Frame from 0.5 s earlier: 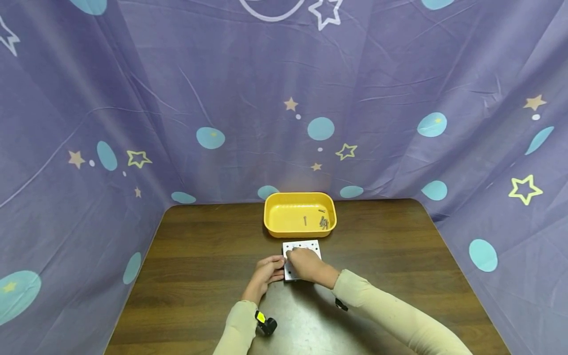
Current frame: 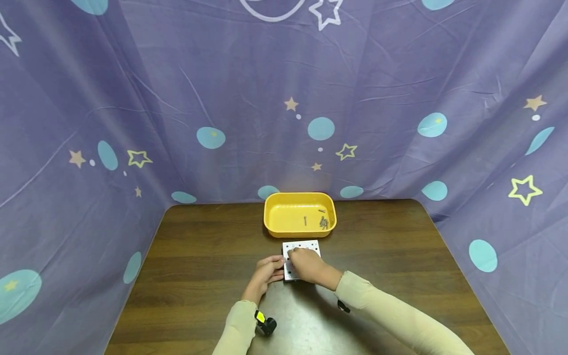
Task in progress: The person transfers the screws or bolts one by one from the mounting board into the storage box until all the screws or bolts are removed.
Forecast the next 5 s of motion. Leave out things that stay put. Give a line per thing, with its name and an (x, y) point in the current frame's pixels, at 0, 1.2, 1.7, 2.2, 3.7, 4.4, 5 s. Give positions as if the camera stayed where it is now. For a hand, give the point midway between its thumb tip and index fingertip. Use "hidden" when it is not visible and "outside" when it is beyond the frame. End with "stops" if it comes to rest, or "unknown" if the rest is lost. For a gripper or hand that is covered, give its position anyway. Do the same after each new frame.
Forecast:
small silver bolt: (289, 256) (288, 257) (289, 257) (293, 256) (313, 219) (312, 218) hidden
right hand: (287, 264) (286, 264) (286, 265) (289, 261) (305, 214) (304, 211) (299, 210)

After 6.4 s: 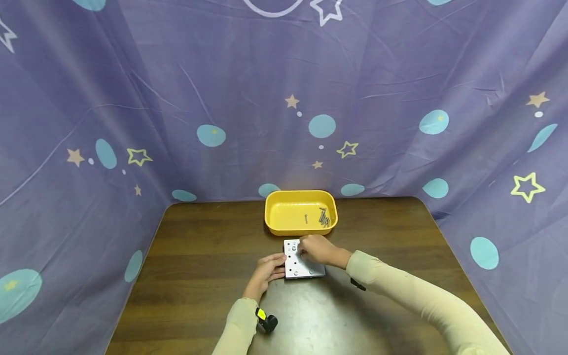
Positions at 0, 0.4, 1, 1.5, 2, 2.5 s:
small silver bolt: (301, 253) (301, 253) (301, 250) (308, 211) (320, 209) (320, 213)
right hand: (295, 257) (296, 255) (295, 248) (304, 209) stops

